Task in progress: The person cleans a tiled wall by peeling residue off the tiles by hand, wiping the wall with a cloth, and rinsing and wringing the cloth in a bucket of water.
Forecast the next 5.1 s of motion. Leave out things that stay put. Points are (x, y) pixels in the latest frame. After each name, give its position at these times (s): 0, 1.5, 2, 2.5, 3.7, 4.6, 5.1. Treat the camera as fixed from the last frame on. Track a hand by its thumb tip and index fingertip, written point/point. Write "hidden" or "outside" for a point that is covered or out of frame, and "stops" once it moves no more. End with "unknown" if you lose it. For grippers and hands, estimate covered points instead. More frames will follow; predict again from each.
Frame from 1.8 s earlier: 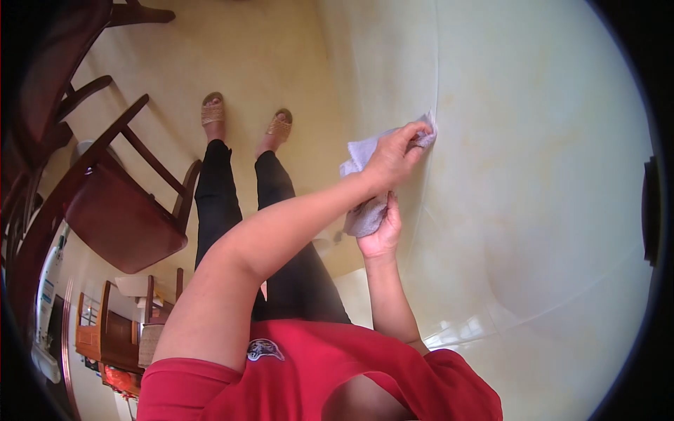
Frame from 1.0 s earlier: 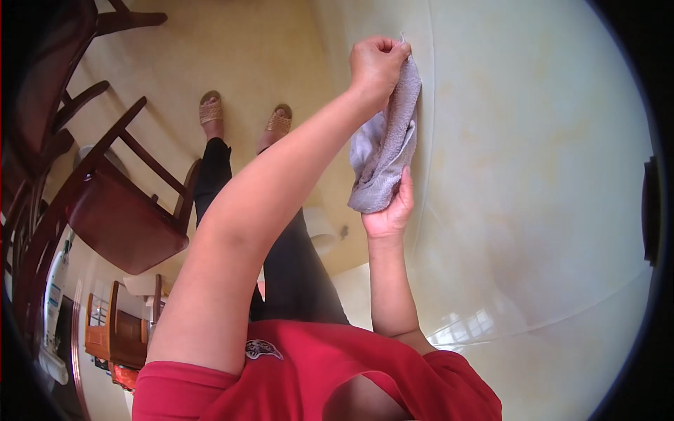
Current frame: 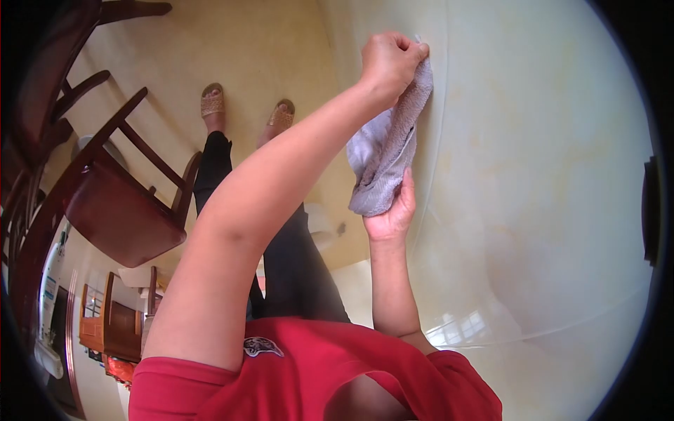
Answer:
light purple cloth: (388, 145) (386, 151) (386, 153) (381, 154) (407, 221) (397, 212) (325, 236)
left hand: (428, 48)/(418, 57) (422, 39)/(415, 41) (423, 42)/(417, 44) (422, 45)/(419, 48) (424, 184)/(404, 147) (368, 240)/(380, 204) (351, 251)/(371, 205)
right hand: (410, 168)/(394, 146) (411, 175)/(392, 151) (411, 175)/(398, 155) (409, 175)/(394, 155) (431, 223)/(424, 219) (377, 298)/(392, 296) (341, 309)/(380, 296)

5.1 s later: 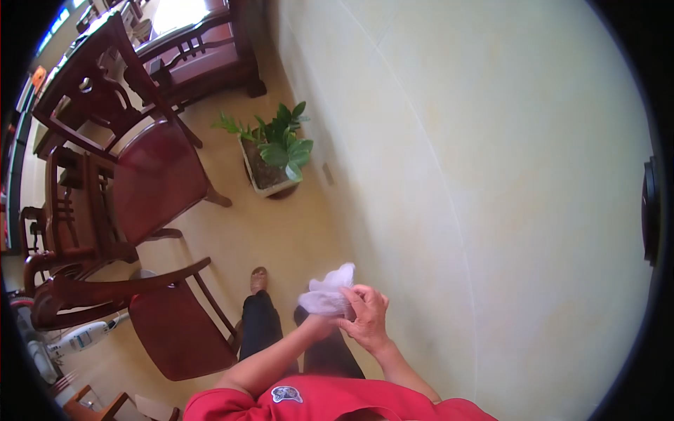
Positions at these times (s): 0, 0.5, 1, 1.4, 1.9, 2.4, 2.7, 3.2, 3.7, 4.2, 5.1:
light purple cloth: (329, 294) (305, 189) (277, 8) (328, 152) (303, 81) (314, 131) (320, 157) (388, 300) (303, 252) (327, 249) (421, 286)
left hand: (346, 314)/(351, 293) (263, 250)/(264, 246) (233, 243)/(236, 240) (244, 237)/(246, 234) (242, 245)/(243, 241) unknown
right hand: (337, 316)/(343, 292) (325, 176)/(329, 172) outside (345, 157)/(346, 155) (316, 69)/(315, 65) unknown

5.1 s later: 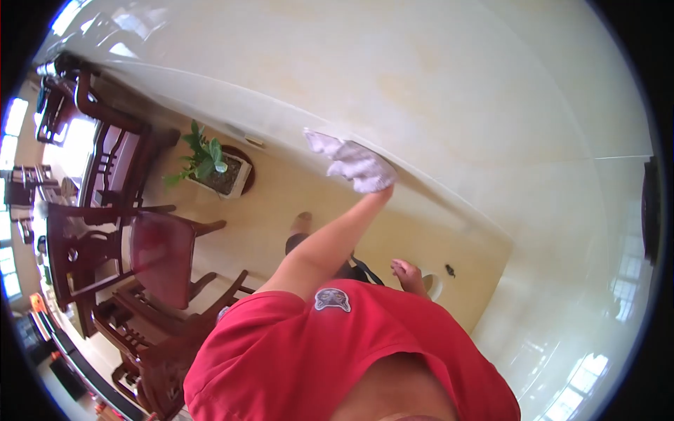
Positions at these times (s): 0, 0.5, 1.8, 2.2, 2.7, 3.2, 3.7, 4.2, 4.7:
light purple cloth: (356, 163) (246, 114) (352, 155) (415, 205) (340, 196) (339, 132) (415, 250) (419, 270) (418, 265)
left hand: (392, 169)/(390, 159) (300, 123)/(293, 117) (382, 158)/(376, 145) (443, 229)/(447, 216) (366, 197)/(365, 184) (374, 151)/(365, 134) (407, 272)/(417, 262) (321, 106)/(326, 112) (319, 107)/(324, 113)
right hand: (395, 266)/(394, 262) (415, 285)/(413, 282) (397, 295)/(398, 288) (410, 286)/(406, 283) (418, 267)/(412, 259) (417, 271)/(413, 264) (441, 254)/(427, 237) (442, 272)/(439, 252) (441, 264)/(437, 245)

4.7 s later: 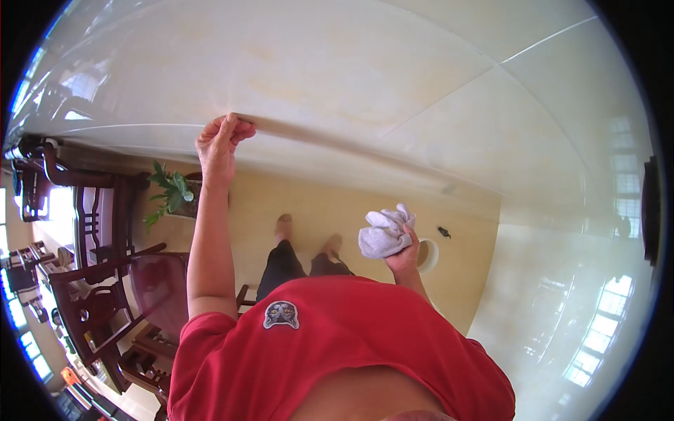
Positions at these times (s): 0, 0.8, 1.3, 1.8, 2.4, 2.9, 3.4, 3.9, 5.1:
light purple cloth: (385, 234) (382, 227) (346, 215) (210, 178) (280, 124) (440, 185) (386, 222) (372, 216) (320, 205)
left hand: (229, 116)/(237, 120) (229, 115)/(238, 120) (276, 172)/(278, 159) (186, 183)/(195, 163) (317, 116)/(275, 125) (446, 204)/(445, 195) (254, 125)/(261, 133) (234, 111)/(245, 123) (297, 257)/(302, 213)
right hand: (408, 226)/(401, 209) (402, 219)/(396, 202) (357, 218)/(353, 193) (293, 190)/(293, 162) (388, 225)/(383, 217) (424, 238)/(413, 225) (405, 212)/(388, 198) (393, 209)/(373, 193) (354, 169)/(334, 174)

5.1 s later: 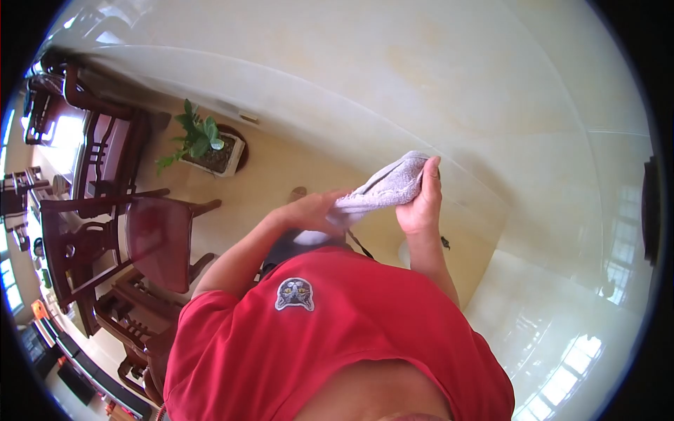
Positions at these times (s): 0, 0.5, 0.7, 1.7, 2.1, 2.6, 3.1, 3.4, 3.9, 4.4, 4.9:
light purple cloth: (388, 185) (363, 96) (311, 15) (400, 199) (405, 209) (399, 204) (404, 208) (397, 205) (395, 208) (404, 210) (404, 209)
left hand: (346, 230)/(356, 189) (272, 123)/(255, 108) (299, 100)/(275, 94) (397, 178)/(391, 167) (327, 78)/(322, 85) (374, 123)/(362, 127) (350, 118)/(354, 136) (355, 98)/(362, 124) (389, 117)/(395, 145) (368, 140)/(383, 154) (389, 116)/(395, 142)
right hand: (437, 161)/(414, 161) (396, 120)/(394, 84) (288, 62)/(274, 28) (423, 196)/(420, 193) (421, 202)/(417, 199) (423, 200)/(419, 195) (426, 205)/(420, 200) (421, 206)/(416, 200) (418, 203)/(413, 198) (423, 210)/(418, 205) (420, 211)/(415, 207)

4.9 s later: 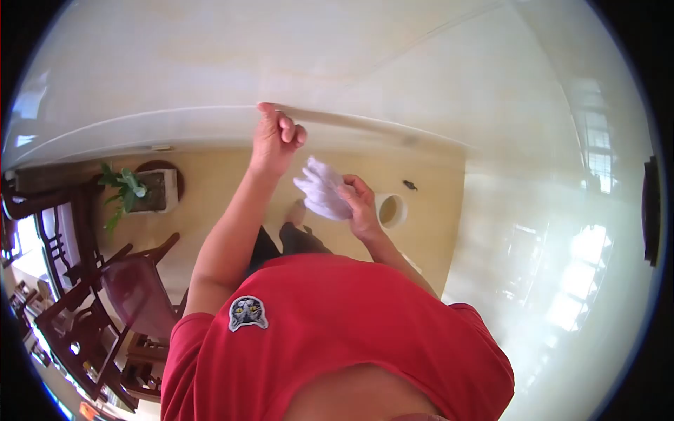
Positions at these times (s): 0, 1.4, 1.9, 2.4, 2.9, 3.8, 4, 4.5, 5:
light purple cloth: (324, 192) (324, 194) (323, 188) (231, 101) (421, 161) (404, 192) (394, 195) (436, 86) (473, 69)
left hand: (260, 104)/(280, 128) (243, 184)/(273, 189) (259, 183)/(268, 191) (254, 196)/(258, 203) (285, 200)/(287, 198) (381, 213)/(374, 179) (361, 193)/(356, 178) (454, 50)/outside (526, 108)/(542, 94)
right hand: (342, 188)/(338, 184) (343, 191)/(338, 184) (333, 192)/(339, 176) (229, 125)/(210, 125) (422, 162)/(422, 154) (433, 213)/(428, 190) (419, 210)/(420, 186) (437, 205)/(438, 177) (475, 195)/(471, 186)

